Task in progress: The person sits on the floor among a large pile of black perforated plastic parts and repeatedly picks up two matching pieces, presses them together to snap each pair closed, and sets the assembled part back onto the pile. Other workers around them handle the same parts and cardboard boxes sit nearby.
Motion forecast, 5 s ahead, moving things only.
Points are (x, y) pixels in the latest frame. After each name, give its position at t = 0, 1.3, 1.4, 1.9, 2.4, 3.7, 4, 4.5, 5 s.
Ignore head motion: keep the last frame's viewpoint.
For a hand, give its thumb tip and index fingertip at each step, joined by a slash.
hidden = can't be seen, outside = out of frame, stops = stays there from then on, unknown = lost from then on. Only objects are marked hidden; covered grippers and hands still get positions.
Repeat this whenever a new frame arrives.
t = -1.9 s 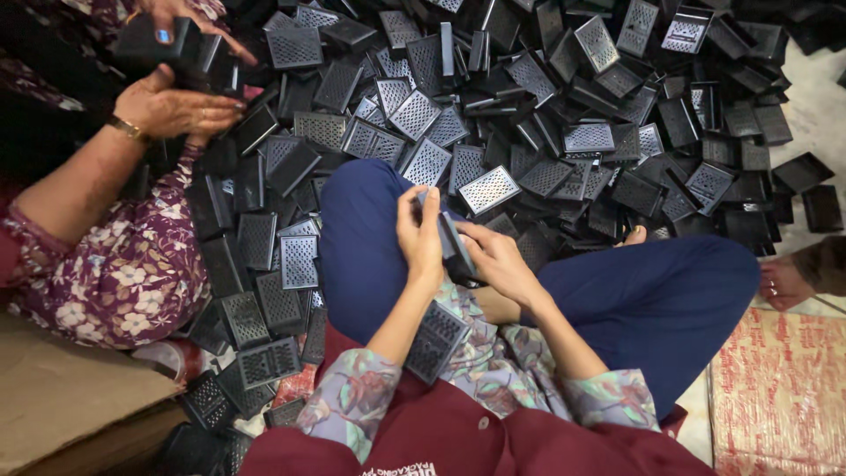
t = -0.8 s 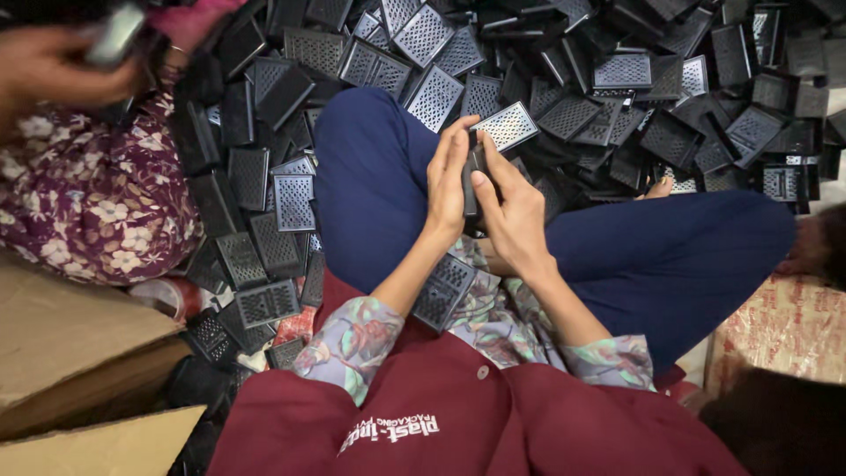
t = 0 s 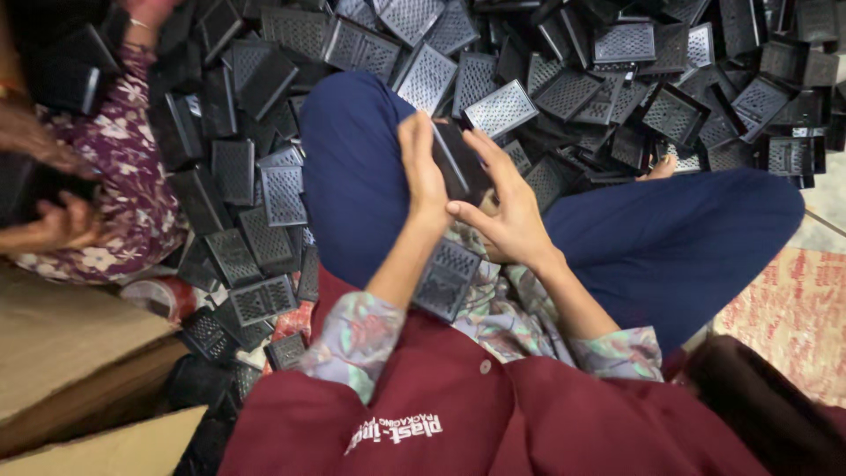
black perforated plastic case: (457, 163) (511, 272) stops
black perforated plastic case: hidden hidden hidden hidden (621, 46) (527, 86) (527, 91) (499, 115) (485, 131)
left hand: (420, 120)/(435, 114) (420, 121)/(426, 120) (432, 113)/(436, 112) (548, 35)/(543, 5) (510, 107)/(511, 96) (506, 76)/(526, 66) (507, 77)/(526, 77) (455, 86)/(482, 94) (434, 95)/(464, 98)
right hand: (457, 200)/(473, 141) (519, 145)/(505, 93) (536, 148)/(527, 95) (572, 106)/(585, 47) (582, 86)/(602, 22) (529, 111)/(535, 71) (533, 114)/(537, 76) (493, 143)/(510, 87) (490, 162)/(502, 121)

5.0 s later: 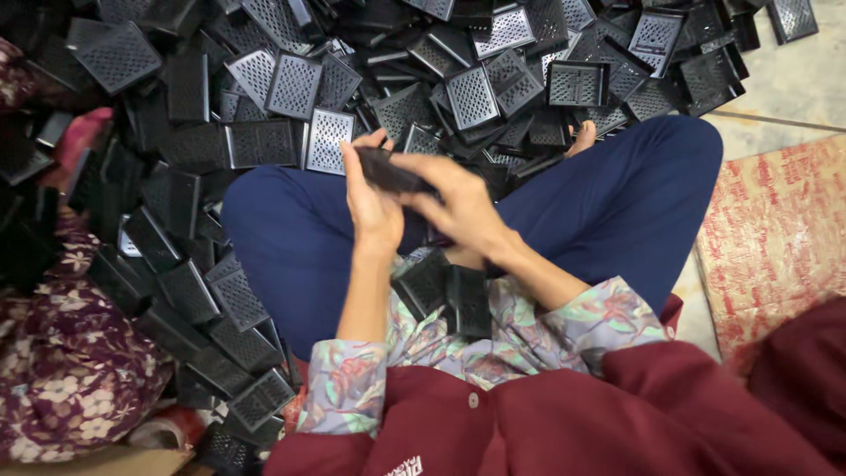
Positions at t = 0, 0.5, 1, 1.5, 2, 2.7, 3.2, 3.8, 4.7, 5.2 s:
black perforated plastic case: (468, 301) (468, 301) (468, 301) (468, 301) (468, 301) (468, 301) (468, 301) (468, 301) (539, 251) (479, 232)
black perforated plastic case: (423, 284) (423, 284) (423, 284) (423, 284) (423, 284) (423, 284) (423, 284) (423, 284) (475, 277) (387, 265)
black perforated plastic case: (393, 173) (464, 288) (465, 295) (465, 295) (465, 295) (465, 295) (465, 295) (465, 295) (531, 244) (470, 183)
black perforated plastic case: hidden hidden hidden (389, 171) (372, 162) (383, 163) (366, 159) (465, 233) (480, 242) (408, 219)
left hand: (343, 152)/(374, 142) (484, 262)/(483, 257) (352, 142)/(375, 126) (341, 137)/(382, 118) (331, 137)/(362, 123) (348, 134)/(379, 119) (321, 144)/(354, 131) (438, 235)/(426, 243) (499, 258)/(494, 225) (410, 230)/(405, 209)
right hand: (412, 196)/(409, 155) (459, 106)/(448, 103) (441, 126)/(445, 114) (458, 58)/(467, 35) (378, 169)/(376, 136) (388, 163)/(388, 136) (389, 178)/(376, 147) (498, 209)/(500, 211) (542, 224)/(539, 182) (483, 208)/(478, 193)

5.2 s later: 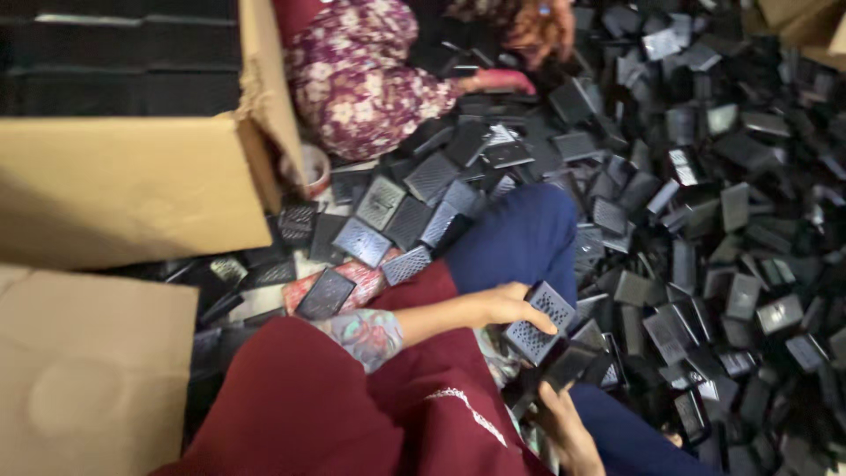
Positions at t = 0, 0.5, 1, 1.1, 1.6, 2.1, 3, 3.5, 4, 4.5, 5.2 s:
black perforated plastic case: (535, 390) (538, 416) (532, 402) (589, 385) hidden hidden hidden hidden hidden hidden hidden
black perforated plastic case: (539, 324) (533, 314) (549, 319) (536, 283) (558, 267) (590, 246) hidden hidden hidden hidden hidden
black perforated plastic case: (566, 366) (530, 376) (533, 386) (594, 367) hidden hidden hidden hidden hidden hidden hidden
black perforated plastic case: (550, 327) (548, 322) (557, 327) (549, 290) (562, 275) (580, 256) hidden hidden hidden hidden hidden
black perforated plastic case: hidden hidden hidden hidden hidden hidden (590, 343) (682, 336) (610, 370) (618, 385) (580, 352)
left hand: (549, 332)/(549, 321) (543, 324)/(546, 308) (560, 321)/(549, 292) (548, 283)/(538, 265) (539, 261)/(545, 249) (534, 229)/(552, 237) (541, 299)/(547, 302) (586, 306)/(586, 311) (598, 328)/(597, 328) (524, 408)/(552, 398) (589, 320)/(586, 322)
right hand: (543, 386)/(543, 376) (564, 385)/(560, 350) (554, 393)/(555, 377) (609, 375)/(601, 360) (417, 289)/(424, 192) (613, 233)/(598, 205) (558, 360)/(594, 312) (656, 360)/(670, 334) (590, 382)/(623, 372) (632, 403)/(654, 394) (565, 348)/(579, 349)

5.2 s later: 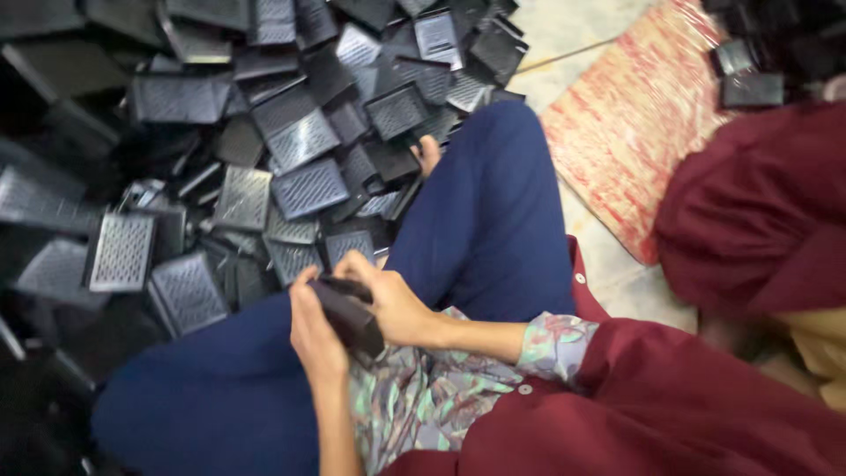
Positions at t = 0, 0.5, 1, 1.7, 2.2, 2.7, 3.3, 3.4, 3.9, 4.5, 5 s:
black perforated plastic case: (349, 312) (327, 321) (319, 317) (300, 283) (327, 278) (380, 359) (368, 348) stops
black perforated plastic case: hidden hidden hidden hidden hidden hidden hidden hidden (300, 175) (339, 190) (333, 259)
left hand: (303, 288)/(306, 267) (274, 306)/(297, 277) (277, 302)/(305, 265) (264, 271)/(292, 249) (274, 293)/(280, 271) (360, 333)/(348, 324) (275, 271)/(276, 253) (246, 271)/(245, 245) (336, 262)/(314, 226) (330, 260)/(317, 236) (281, 245)/(273, 251)
right hand: (346, 299)/(344, 278) (343, 361)/(315, 309) (340, 310)/(311, 275) (270, 335)/(264, 270) (336, 293)/(332, 257) (351, 290)/(340, 275) (303, 141)/(286, 91) (282, 161)/(275, 131) (303, 180)/(291, 156) (347, 166)/(323, 136) (332, 229)/(303, 210)

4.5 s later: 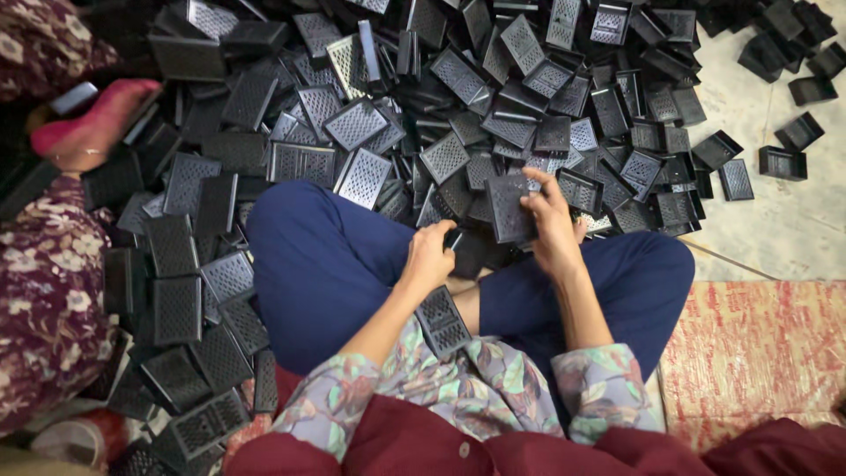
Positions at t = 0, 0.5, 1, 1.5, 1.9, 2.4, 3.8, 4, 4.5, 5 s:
black perforated plastic case: (512, 208) (469, 244) (464, 243) (439, 228) (450, 225) (456, 231) (457, 341) stops
black perforated plastic case: hidden hidden hidden hidden hidden hidden (426, 187) (422, 189) (421, 190) (407, 178)
left hand: (448, 249)/(455, 227) (438, 210)/(429, 209) (439, 207)/(462, 203) (424, 191)/(432, 186) (433, 200)/(447, 196) (411, 215)/(423, 211) (396, 159)/(427, 157) (390, 158)/(424, 158) (385, 159)/(421, 155) (380, 154)/(404, 148)
right hand: (523, 200)/(523, 171) (479, 228)/(471, 202) (474, 217)/(472, 196) (457, 236)/(462, 209) (452, 235)/(459, 204) (466, 249)/(474, 226) unknown

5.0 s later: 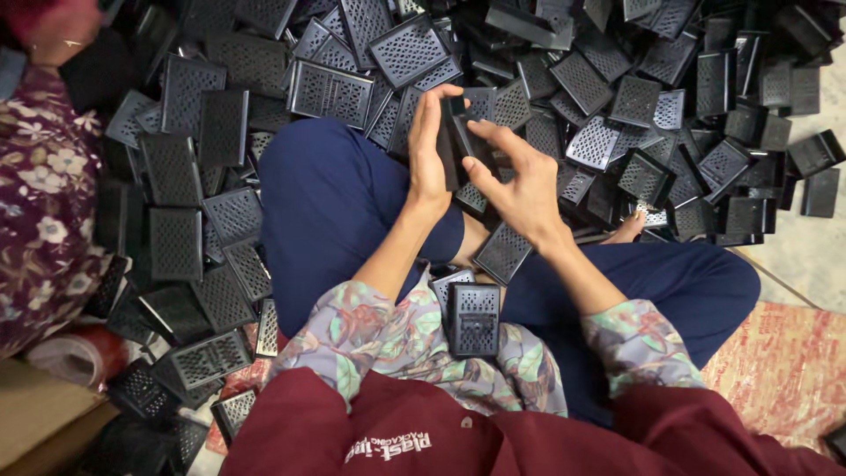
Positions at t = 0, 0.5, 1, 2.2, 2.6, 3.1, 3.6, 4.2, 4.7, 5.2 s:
black perforated plastic case: (456, 140) (462, 148) (459, 151) (473, 332) stops
black perforated plastic tray: hidden hidden hidden (422, 152) (407, 163) (403, 188) hidden hidden hidden hidden
black perforated plastic tray: hidden hidden hidden (471, 122) (471, 122) (471, 122) (467, 157) (442, 174) (346, 190) (402, 185)
black perforated plastic lid: hidden hidden hidden hidden hidden hidden hidden hidden (419, 130) (417, 183)
left hand: (425, 97)/(455, 93) (431, 104)/(463, 101) (421, 109)/(450, 110) (393, 131)/(407, 99) (350, 130)/(414, 108) (357, 151)/(397, 142) (299, 239)/(322, 230) (457, 208)/(404, 122) (294, 159)/(335, 129) (371, 144)/(405, 130)
right hand: (464, 163)/(474, 123) (467, 160)/(476, 123) (471, 165)/(468, 137) (449, 174)/(441, 164) (520, 136)/(503, 136) (474, 130)/(487, 107) (470, 158)/(475, 121) (459, 149)/(462, 118) (444, 142)/(403, 102) (424, 202)/(425, 153)

